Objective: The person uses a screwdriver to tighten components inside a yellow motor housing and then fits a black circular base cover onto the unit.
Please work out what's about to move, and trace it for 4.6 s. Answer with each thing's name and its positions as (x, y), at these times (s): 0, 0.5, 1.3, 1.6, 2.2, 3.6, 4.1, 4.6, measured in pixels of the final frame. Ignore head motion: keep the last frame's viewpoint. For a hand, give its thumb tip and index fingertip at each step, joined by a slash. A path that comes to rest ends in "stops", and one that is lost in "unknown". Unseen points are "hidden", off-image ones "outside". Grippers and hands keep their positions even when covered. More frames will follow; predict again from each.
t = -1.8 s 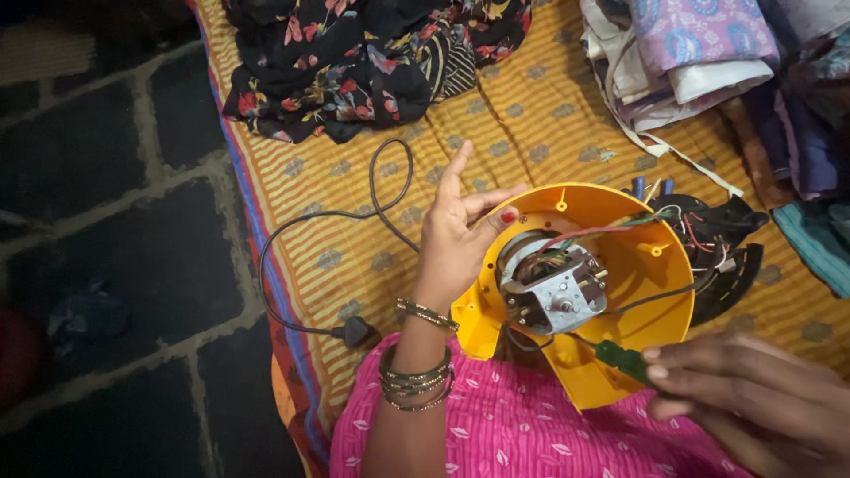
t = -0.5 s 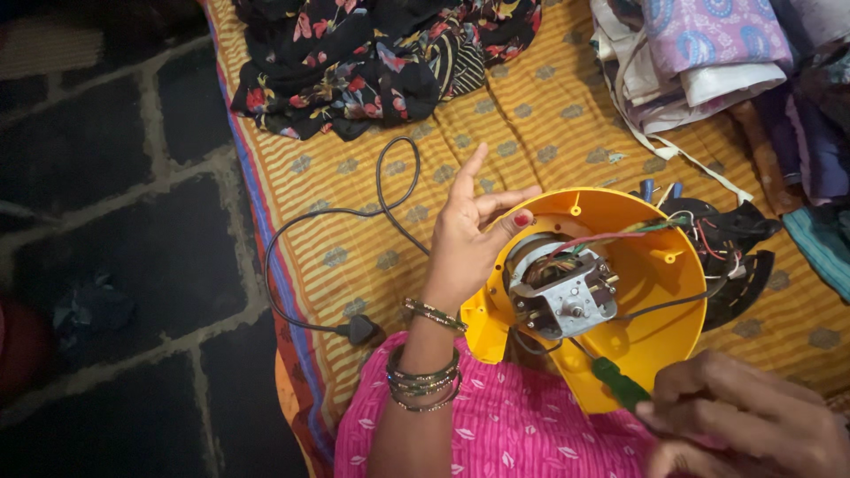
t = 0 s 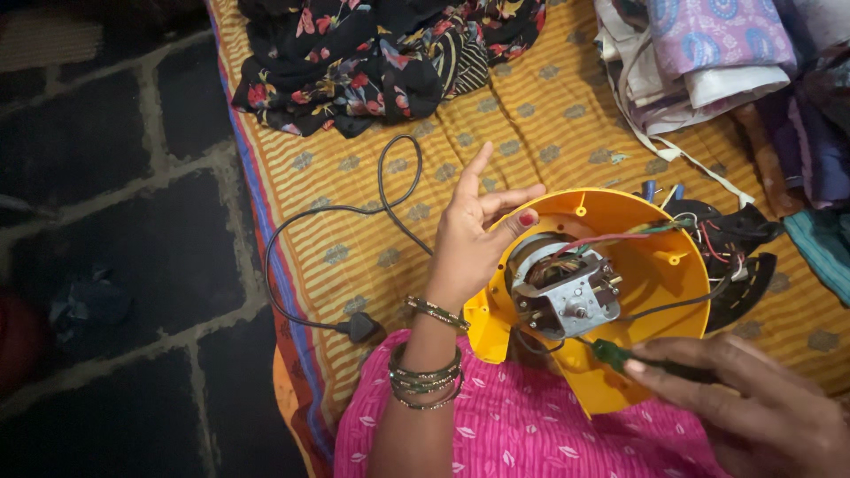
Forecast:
green-handled screwdriver: (611, 353) (610, 360) (608, 359) (606, 360) (618, 345) (605, 351) (598, 352) (631, 357)
right hand: (681, 395)/(651, 374) (644, 426)/(631, 384) (660, 414)/(646, 387) (667, 414)/(653, 389) (666, 380)/(646, 357) (649, 408)/(649, 388) (645, 398)/(641, 363) (686, 412)/(698, 370)

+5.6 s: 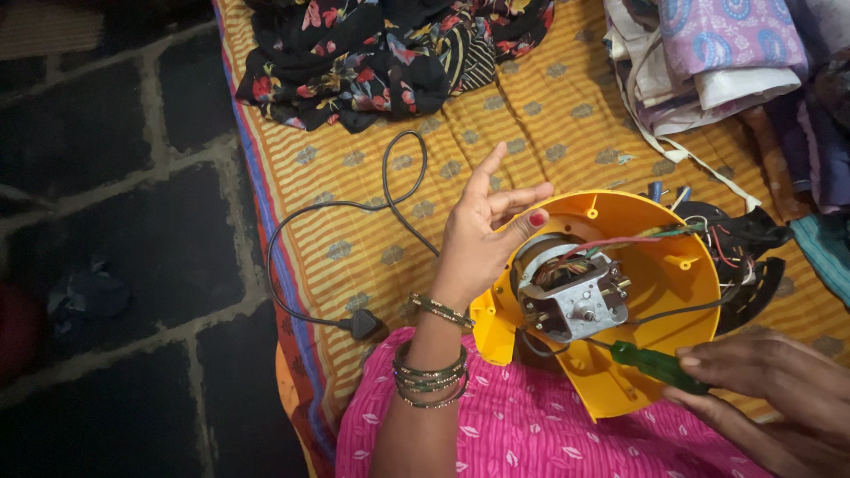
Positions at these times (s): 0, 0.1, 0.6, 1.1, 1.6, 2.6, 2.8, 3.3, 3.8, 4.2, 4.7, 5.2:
green-handled screwdriver: (628, 355) (628, 353) (616, 357) (617, 360) (613, 360) (607, 358) (607, 364) (603, 363) (608, 366) (609, 363) (608, 365) (629, 357)
right hand: (683, 403)/(693, 362) (681, 402)/(693, 360) (662, 418)/(653, 377) (664, 421)/(661, 389) (676, 401)/(649, 378) (667, 394)/(637, 381) (632, 417)/(649, 385) (640, 410)/(633, 390) (628, 419)/(641, 392) (634, 414)/(647, 385) (627, 412)/(645, 391) (678, 395)/(691, 380)

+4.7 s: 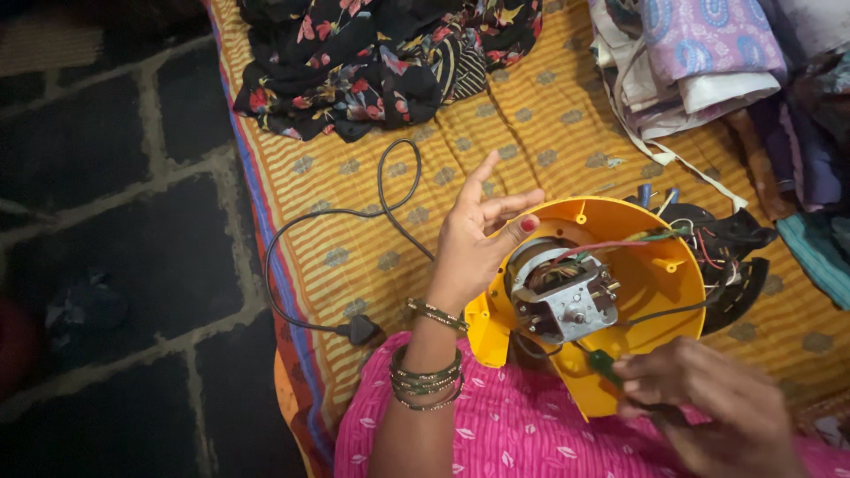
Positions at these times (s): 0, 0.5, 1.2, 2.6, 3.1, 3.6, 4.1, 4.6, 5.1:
green-handled screwdriver: (602, 362) (623, 355) (620, 357) (605, 360) outside (801, 321) (781, 351) (798, 376) (798, 376)
yellow motor housing: (595, 301) (595, 301) (596, 301) (593, 304) (598, 294) (587, 292) (589, 286) (591, 290) (611, 294)
left hand: (537, 218)/(491, 154) (534, 218)/(488, 155) (533, 218)/(490, 153) (535, 219)/(483, 152) (537, 209)/(489, 149) (527, 213)/(491, 161) (524, 219)/(484, 174) (525, 222)/(482, 196) (514, 254)/(510, 228)
right hand: (621, 407)/(637, 386) (671, 391)/(682, 375) (672, 394)/(674, 384) (615, 374)/(639, 365) outside outside (842, 277)/(839, 268) (676, 329)/(666, 304) (717, 316)/(712, 287)

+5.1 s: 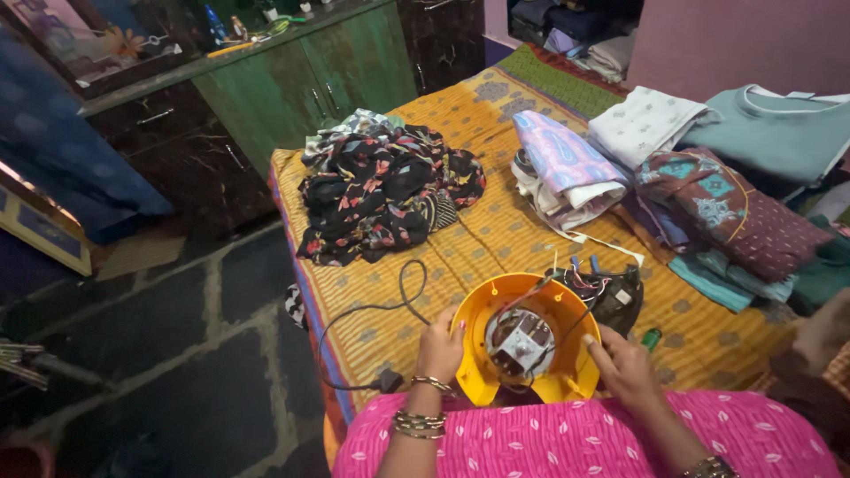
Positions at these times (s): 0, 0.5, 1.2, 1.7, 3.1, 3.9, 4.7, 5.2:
yellow motor housing: (527, 339) (526, 331) (520, 326) (516, 324) stops
black circular base cover: (602, 304) (602, 304) (602, 304) (617, 319) (570, 351) (570, 351) (570, 351) (568, 337)
black wired switch panel with yellow knob: (619, 287) (619, 287) (599, 263) (599, 278) (607, 321) (486, 334) (438, 304) (438, 304)
left hand: (463, 321)/(458, 306) (459, 318)/(450, 294) (445, 298)/(456, 288) (443, 296)/(449, 286) stops
right hand: (589, 339)/(587, 324) (626, 299)/(616, 295) (603, 271)/(577, 271) (628, 288)/(608, 277) (607, 341)/(647, 312) (518, 415)/(523, 396) (650, 424)/(640, 378) (644, 382)/(630, 353)

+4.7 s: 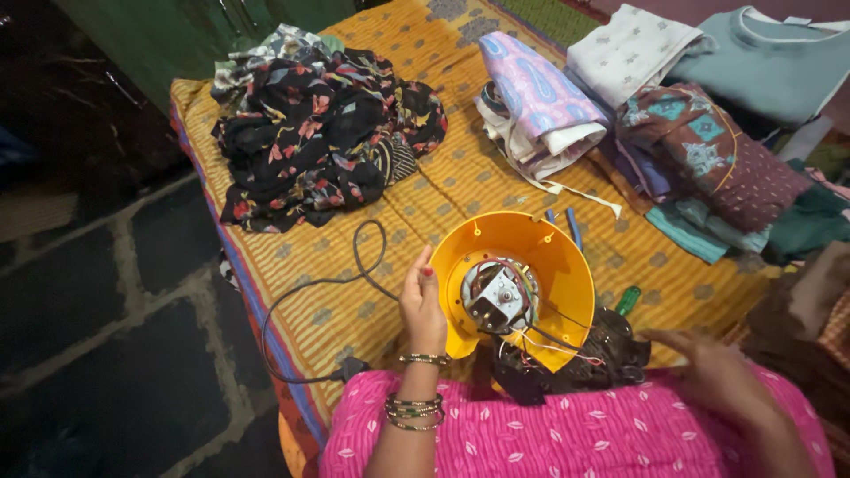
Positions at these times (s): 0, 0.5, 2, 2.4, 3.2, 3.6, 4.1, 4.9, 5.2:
yellow motor housing: (511, 291) (508, 285) (504, 277) (473, 261) (501, 269) (499, 272) (503, 281) (507, 285) (510, 284)
black circular base cover: (598, 352) (602, 324) (637, 296) (630, 283) (511, 166) (450, 227) (460, 234) (474, 238) (467, 235)
left hand: (427, 266)/(427, 248) (425, 262)/(426, 245) (420, 251)/(398, 233) (389, 250)/(362, 240) (425, 249)/(396, 231) (419, 251)/(410, 232) (423, 248)/(421, 229) (424, 248)/(432, 236) (427, 248)/(437, 237)
right hand: (653, 379)/(642, 333) (651, 340)/(639, 312) (687, 327)/(663, 304) (692, 313)/(675, 300) (539, 306)/(544, 297) (452, 340)/(427, 323) (542, 354)/(562, 249) (528, 337)/(562, 247) (528, 316)/(546, 249)

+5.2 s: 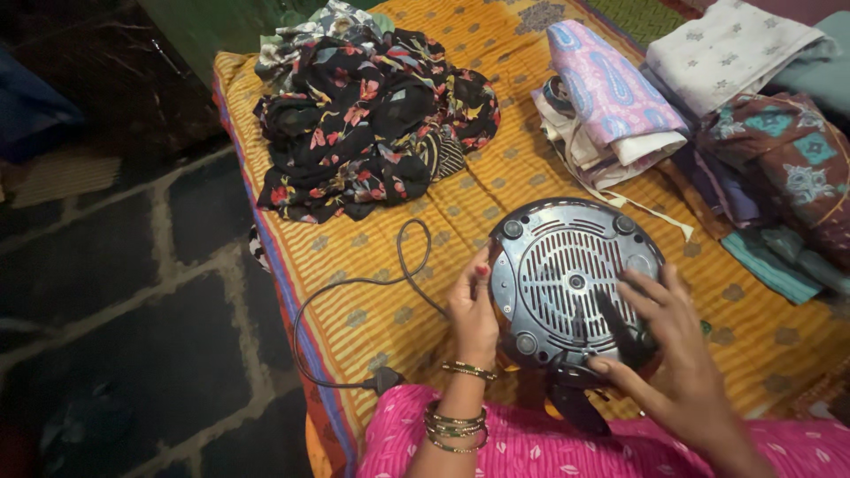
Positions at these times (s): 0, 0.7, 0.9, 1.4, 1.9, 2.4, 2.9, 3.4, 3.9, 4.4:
black circular base cover: (576, 284) (578, 283) (579, 285) (591, 281) (657, 269) (586, 267) (579, 271) (585, 271) (570, 268) (573, 273)
left hand: (482, 265)/(490, 250) (481, 264)/(491, 249) (483, 263)/(491, 248) (478, 264)/(484, 246) (491, 266)/(477, 239) (483, 268)/(481, 250) (488, 267)/(493, 243) (508, 272)/(474, 237) (469, 274)/(472, 261) (462, 281)/(464, 261)
right hand: (604, 361)/(633, 286) (592, 396)/(554, 363) (583, 401)/(553, 352) (656, 339)/(640, 333) (767, 322)/(772, 292) (693, 291)/(669, 256) (691, 336)/(685, 277) (668, 361)/(685, 332) (659, 325)/(692, 272) (654, 356)/(708, 266)

